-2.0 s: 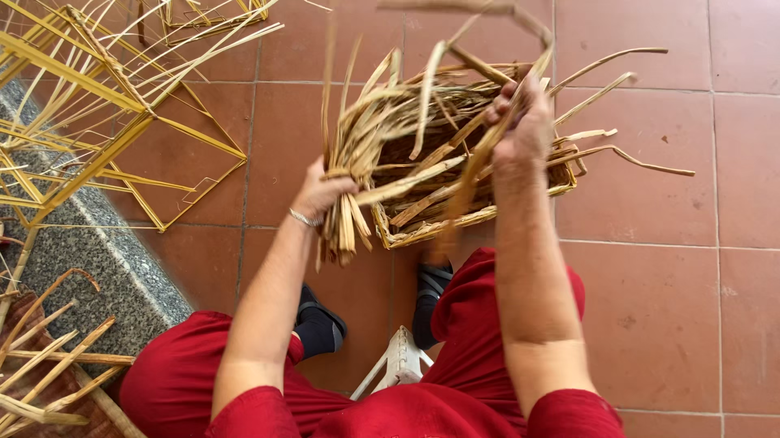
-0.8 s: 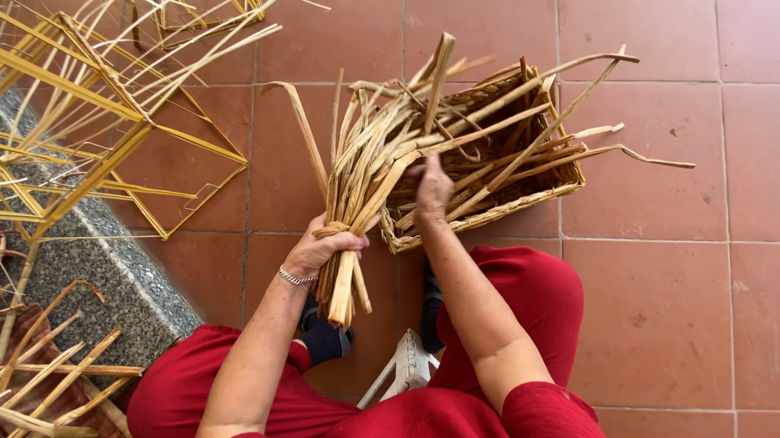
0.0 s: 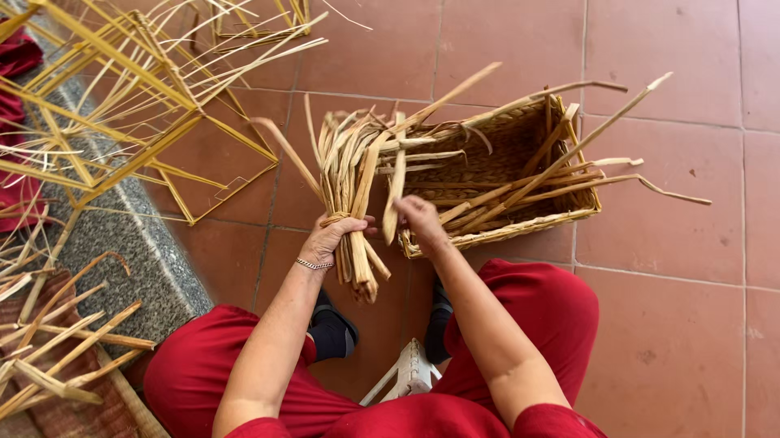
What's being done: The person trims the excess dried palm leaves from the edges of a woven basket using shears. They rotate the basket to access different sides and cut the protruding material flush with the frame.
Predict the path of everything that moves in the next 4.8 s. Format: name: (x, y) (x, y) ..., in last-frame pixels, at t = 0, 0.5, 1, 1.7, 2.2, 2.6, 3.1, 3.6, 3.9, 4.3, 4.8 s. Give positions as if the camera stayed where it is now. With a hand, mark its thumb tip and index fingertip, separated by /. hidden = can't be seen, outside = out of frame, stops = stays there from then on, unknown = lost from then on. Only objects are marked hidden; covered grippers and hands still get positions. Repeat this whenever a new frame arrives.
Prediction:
woven rectangular basket: (497, 173) (497, 173) (497, 173) (497, 173) (497, 173) (497, 173) (497, 173) (497, 173) (497, 173) (497, 173) (462, 175)
tied bundle of dried leaves: (351, 183) (337, 128) (300, 126) (318, 171) (313, 164) stops
loose bunch of dried stalks: (536, 185) (536, 185) (536, 185) (536, 185) (536, 185) (519, 178) (504, 150) (306, 112) (319, 171) (335, 174) (356, 112)
left hand: (360, 224)/(361, 212) (345, 173)/(310, 147) (319, 188)/(298, 164) (349, 201)/(331, 169) (468, 223)/(465, 169) (453, 226)/(469, 183) (452, 191)/(451, 183) (321, 157)/(319, 134) (339, 223)/(324, 211) (363, 213)/(341, 198) (379, 207)/(380, 204)
right hand: (394, 199)/(394, 211) (369, 224)/(375, 228) (480, 166)/(480, 172) (553, 147)/(549, 151) (570, 140)/(564, 144) (566, 138)/(560, 139) (579, 138)/(572, 140) (582, 139)/(577, 144) (576, 141)/(572, 147) (569, 144)/(565, 150) (624, 165)/(627, 168)

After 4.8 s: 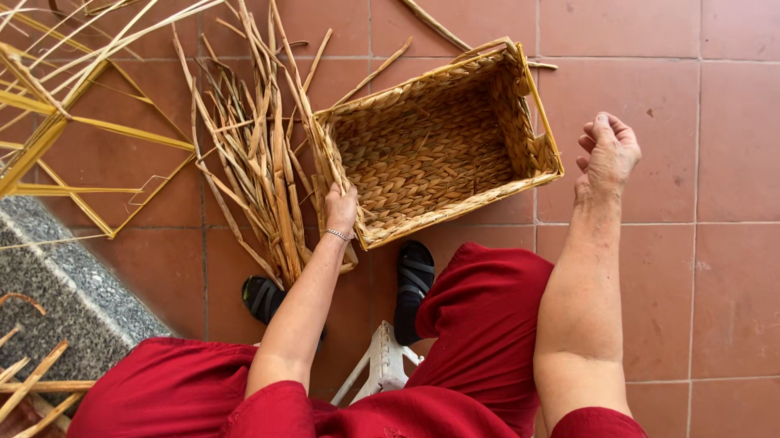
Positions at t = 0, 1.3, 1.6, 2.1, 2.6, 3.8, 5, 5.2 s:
woven rectangular basket: (436, 144) (410, 221) (426, 257) (429, 255) (450, 200) (402, 392) (416, 298) (416, 299)
black-handled shears: hidden hidden hidden outside (223, 395) (305, 336) (458, 238) (450, 231)
left hand: (353, 188)/(353, 184) (280, 309)/(278, 302) (283, 337)/(285, 323) (282, 367)/(247, 342) (231, 387)/(221, 402) (297, 323)/(297, 303) (308, 229)/(318, 233) (308, 234)/(316, 236)
right hand: (600, 116)/(603, 118) (575, 162)/(567, 158) (612, 192)/(600, 190) (590, 226)/(588, 210) (585, 219)/(583, 196) (398, 334)/(379, 316) (484, 259)/(444, 206) (466, 233)/(435, 203)

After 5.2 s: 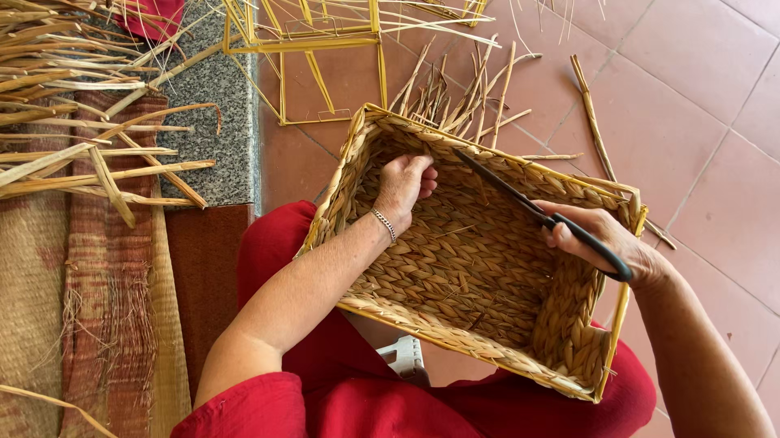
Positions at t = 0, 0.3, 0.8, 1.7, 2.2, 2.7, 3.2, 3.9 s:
black-handled shears: (548, 221) (523, 204) (513, 184) (605, 228) (570, 220) (560, 200) (555, 204) (641, 254)
left hand: (427, 160)/(429, 167) (418, 156)/(420, 161) (417, 158)/(418, 162) (463, 201)/(462, 209) (469, 190)/(472, 196) (467, 193)/(470, 197) (468, 193)/(472, 198) (484, 217)/(493, 210)
right hand: (555, 232)/(536, 207) (529, 203)/(535, 221) (517, 183)/(541, 215) (610, 244)/(597, 219) (566, 232)/(560, 225) (549, 212)/(554, 217) (551, 219)/(553, 222) (640, 284)/(632, 247)

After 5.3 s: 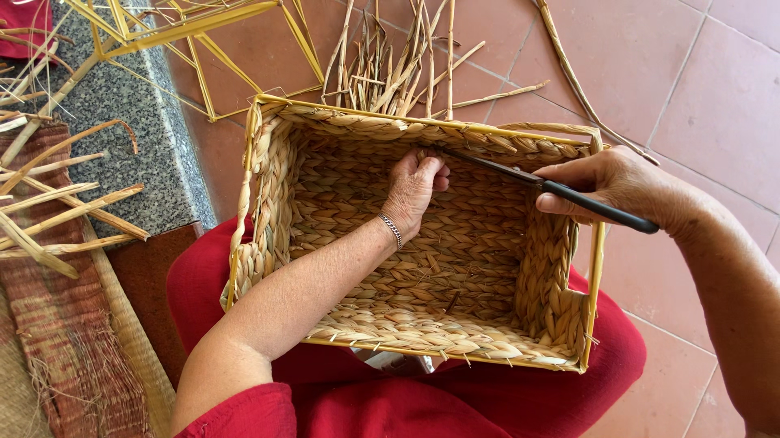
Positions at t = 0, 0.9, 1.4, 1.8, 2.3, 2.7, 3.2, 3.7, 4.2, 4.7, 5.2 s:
woven rectangular basket: (414, 234) (414, 234) (414, 234) (422, 236) (416, 236) (417, 236) (421, 238) (436, 229) (451, 206) stops
black-handled shears: (542, 184) (649, 215) (680, 227) (617, 249) (601, 242) (600, 244) (616, 249) (686, 298) (646, 293) (593, 252) (612, 267)
left hand: (438, 159)/(440, 165) (481, 171)/(482, 175) (510, 167)/(511, 167) (509, 150)/(511, 127) (493, 162)/(496, 139) (485, 159)/(487, 137) (489, 145)/(486, 134) (527, 130)/(525, 123) (544, 228)/(548, 213) (538, 229)/(537, 222) (534, 233)/(549, 222)
right hand: (538, 202)/(538, 182) (654, 249)/(636, 206) (669, 271)/(669, 211) (623, 275)/(624, 223) (603, 267)/(608, 223) (604, 267)/(606, 224) (614, 279)/(627, 234) (668, 337)/(694, 279) (652, 339)/(662, 276) (619, 265)/(617, 238) (647, 281)/(634, 249)

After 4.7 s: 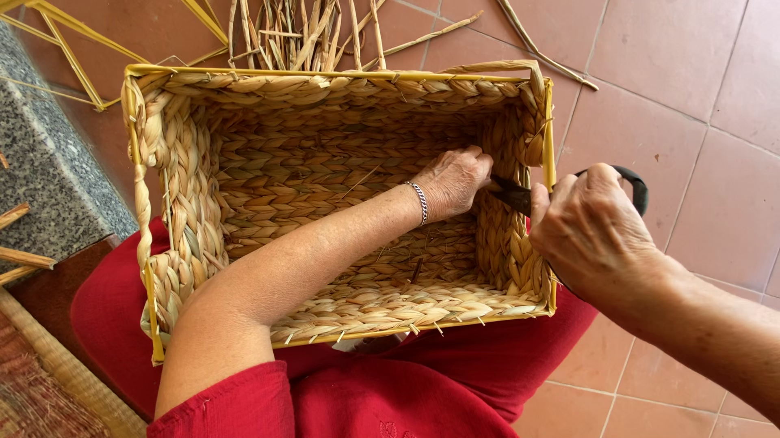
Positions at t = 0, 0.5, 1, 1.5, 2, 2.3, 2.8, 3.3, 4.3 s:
black-handled shears: (530, 201) (552, 212) (538, 206) (543, 219) (571, 247) (531, 284) (507, 293) (469, 285) (469, 274)
left hand: (481, 183)/(478, 176) (478, 187)/(491, 173) (468, 178)/(479, 172) (466, 186)/(471, 180) (420, 222)/(420, 219) (421, 258)/(407, 266) (407, 268)/(408, 265) (410, 266)/(407, 263) (415, 249)/(416, 249)
right hand: (557, 210)/(552, 180) (587, 220)/(571, 189) (565, 224)/(560, 191) (579, 235)/(559, 203) (580, 284)/(577, 223) (546, 325)/(539, 260) (519, 328)/(514, 269) (479, 309)/(473, 272) (467, 306)/(493, 276)

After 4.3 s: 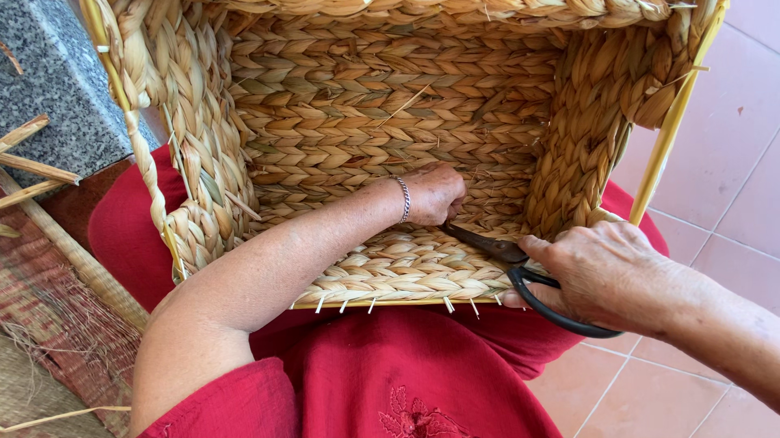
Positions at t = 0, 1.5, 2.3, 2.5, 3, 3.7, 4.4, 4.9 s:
black-handled shears: (512, 258) (507, 261) (508, 257) (512, 258) (512, 266) (489, 278) (436, 272) (434, 272)
left hand: (443, 214)/(444, 214) (437, 215)/(432, 213) (443, 219)/(433, 214) (409, 199)/(414, 190) (364, 251)/(370, 245) (379, 232)/(374, 234) (289, 265)/(306, 256) (292, 254)/(302, 255)
right hand: (508, 298)/(540, 261) (496, 298)/(538, 263) (501, 300)/(538, 262) (511, 305)/(527, 249) (523, 326)/(518, 233) (509, 326)/(487, 260) (460, 329)/(431, 242) (457, 332)/(428, 248)

